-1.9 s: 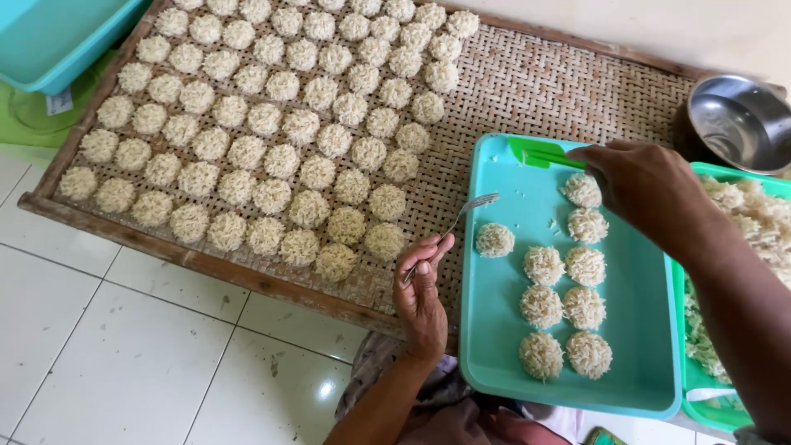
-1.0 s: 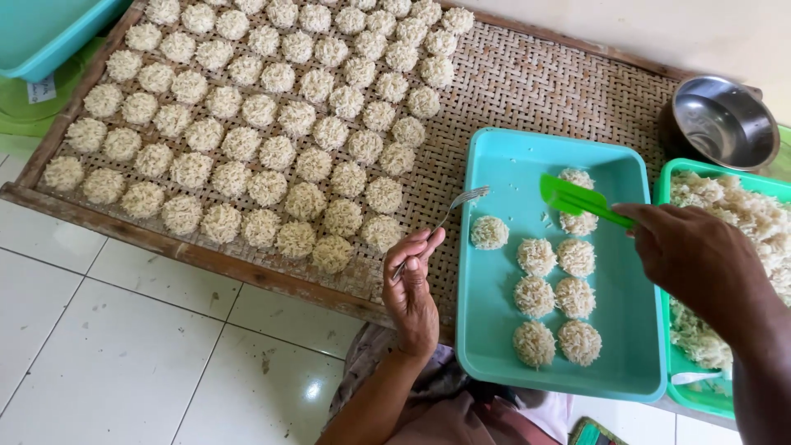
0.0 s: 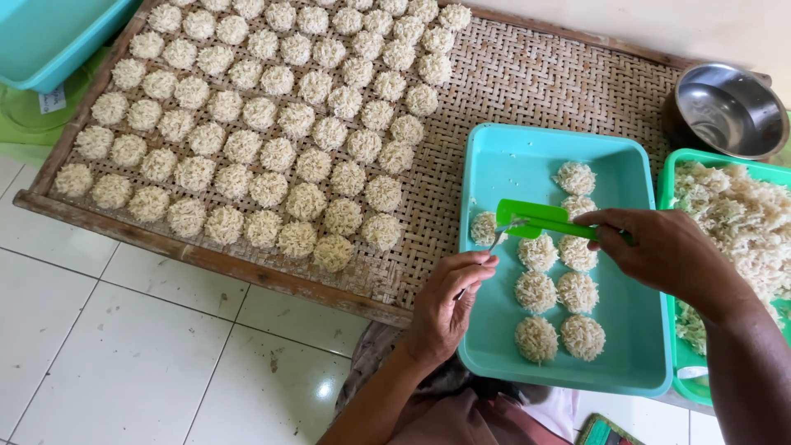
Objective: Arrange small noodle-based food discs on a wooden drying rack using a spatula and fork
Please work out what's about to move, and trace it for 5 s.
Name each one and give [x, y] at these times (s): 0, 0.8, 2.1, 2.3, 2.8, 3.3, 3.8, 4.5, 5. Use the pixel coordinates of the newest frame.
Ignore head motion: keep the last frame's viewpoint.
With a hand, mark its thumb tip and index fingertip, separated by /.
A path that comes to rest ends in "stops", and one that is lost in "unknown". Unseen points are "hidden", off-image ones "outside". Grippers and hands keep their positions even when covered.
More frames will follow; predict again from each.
green plastic spatula: [549, 221] [549, 245] [560, 233] [534, 237] [545, 236] [536, 238] [534, 239] [533, 230] [537, 231]
small metal fork: [491, 250] [472, 236] [444, 224] [445, 225] [443, 229] [445, 230] [432, 225] [438, 232] [437, 235]
left hand: [484, 282]/[491, 269] [479, 246]/[484, 222] [420, 232]/[422, 214] [418, 234]/[421, 222] [419, 236]/[424, 226] [420, 239]/[421, 228] [405, 234]/[405, 223] [412, 237]/[412, 226] [409, 240]/[411, 230]
right hand: [598, 239]/[580, 223] [591, 276]/[578, 250] [601, 276]/[588, 236] [566, 278]/[559, 234] [577, 288]/[564, 236] [569, 286]/[554, 238] [572, 278]/[554, 241] [572, 260]/[557, 232] [576, 259]/[561, 234]

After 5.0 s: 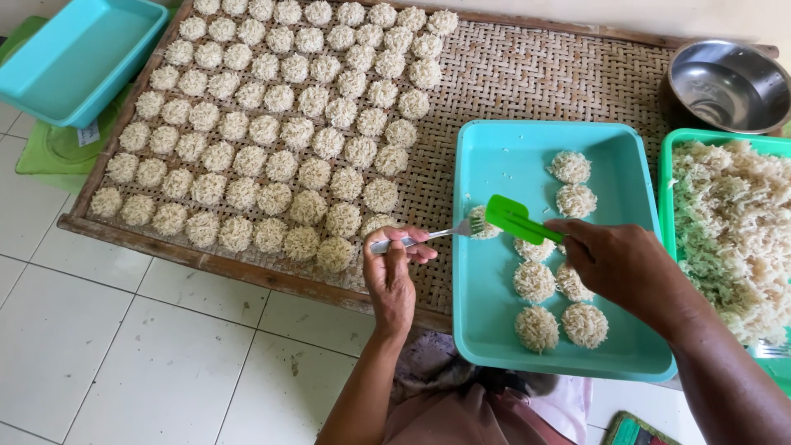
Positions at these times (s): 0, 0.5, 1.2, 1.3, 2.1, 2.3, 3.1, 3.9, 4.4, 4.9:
green plastic spatula: [528, 225] [508, 187] [531, 210] [530, 217] [519, 207] [528, 166] [527, 162] [529, 156] [539, 142] [554, 144]
small metal fork: [426, 236] [407, 236] [392, 240] [389, 239] [397, 249] stops
round noodle disc: [483, 222] [483, 222] [483, 222] [483, 222] [490, 199] [496, 152] [491, 162] [496, 163] stops
left hand: [400, 243]/[401, 233] [378, 245]/[377, 237] [366, 250]/[362, 244] [366, 249]/[360, 243] [374, 256]/[371, 251] [374, 259]/[371, 254] [375, 257]/[374, 251] [369, 259]/[373, 253] [375, 257]/[377, 253] [379, 258]/[378, 253]
right hand: [569, 251]/[551, 226] [544, 200]/[523, 186] [584, 208]/[564, 202] [590, 220]/[565, 210] [576, 202]/[539, 190] [580, 168]/[557, 154] [573, 166]/[553, 159] [592, 168]/[555, 149] [601, 139]/[573, 135] [618, 133]/[589, 128]

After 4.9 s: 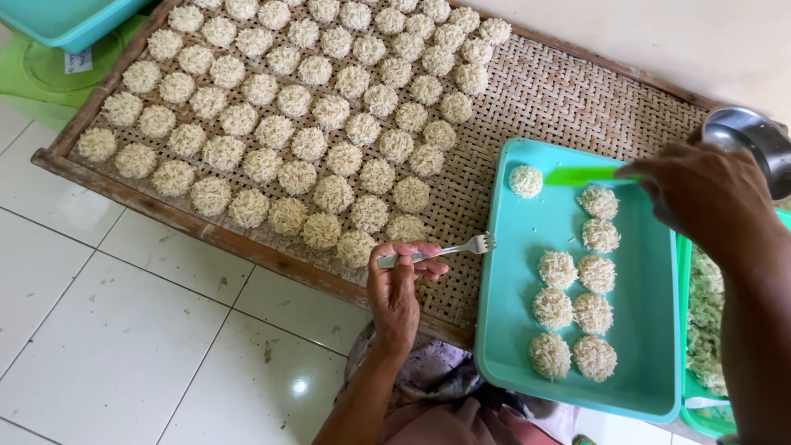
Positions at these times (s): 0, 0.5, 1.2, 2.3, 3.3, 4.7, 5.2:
green plastic spatula: [588, 176] [585, 211] [582, 196] [455, 253] [455, 269] [458, 276] [433, 255]
small metal fork: [435, 252] [396, 242] [249, 272] [368, 300] [300, 325] [331, 316] [337, 319]
round noodle disc: [525, 180] [525, 180] [540, 170] [400, 267] [410, 271] stops
left hand: [409, 256]/[409, 251] [358, 255]/[361, 247] [209, 303]/[201, 293] [356, 320]/[358, 311] [280, 346]/[278, 338] [311, 338]/[308, 327] [316, 338]/[315, 328]
right hand: [653, 179]/[625, 168] [632, 230]/[614, 215] [613, 228]/[599, 201] [516, 255]/[469, 250] [513, 281]/[478, 254] [510, 308]/[481, 276] [494, 270]/[460, 253]

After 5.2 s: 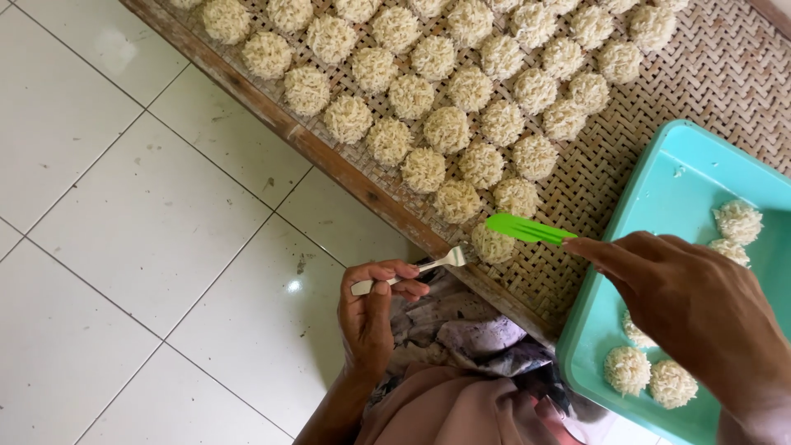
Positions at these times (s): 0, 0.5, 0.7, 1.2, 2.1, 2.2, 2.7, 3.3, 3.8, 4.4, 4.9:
green plastic spatula: [539, 232] [545, 199] [575, 234] [555, 261] [560, 244] [559, 239] [568, 279] outside [772, 243] [741, 192] outside
small metal fork: [413, 272] [403, 274] [401, 268] [415, 268] [415, 267] [415, 268] [415, 273] [602, 286] [633, 285] [635, 265] [627, 265]
left hand: [384, 285]/[386, 275] [372, 287]/[375, 275] [373, 282]/[376, 272] [388, 280]/[389, 271] [389, 280]/[391, 270] [389, 282]/[391, 272] [381, 289]/[387, 279] [566, 298]/[575, 290] [607, 297]/[621, 289] [600, 286]/[607, 282] [596, 285]/[604, 282]
right hand: [614, 274]/[576, 242] [608, 223]/[561, 200] [645, 265]/[605, 238] [642, 300]/[586, 260] [626, 272]/[591, 244] [622, 270]/[592, 237] [633, 326]/[598, 283] outside outside [787, 233]/[766, 201] outside

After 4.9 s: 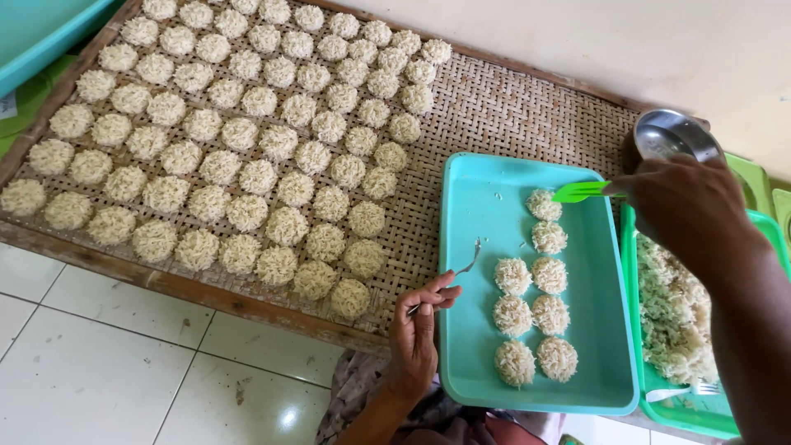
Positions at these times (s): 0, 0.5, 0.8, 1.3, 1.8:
green plastic spatula: [590, 190] [518, 186] [581, 193] [581, 198] [609, 193]
right hand: [641, 194]/[606, 181] [553, 189]/[534, 184] [636, 198]/[598, 185] [618, 196]/[597, 190] [672, 195]/[634, 183]

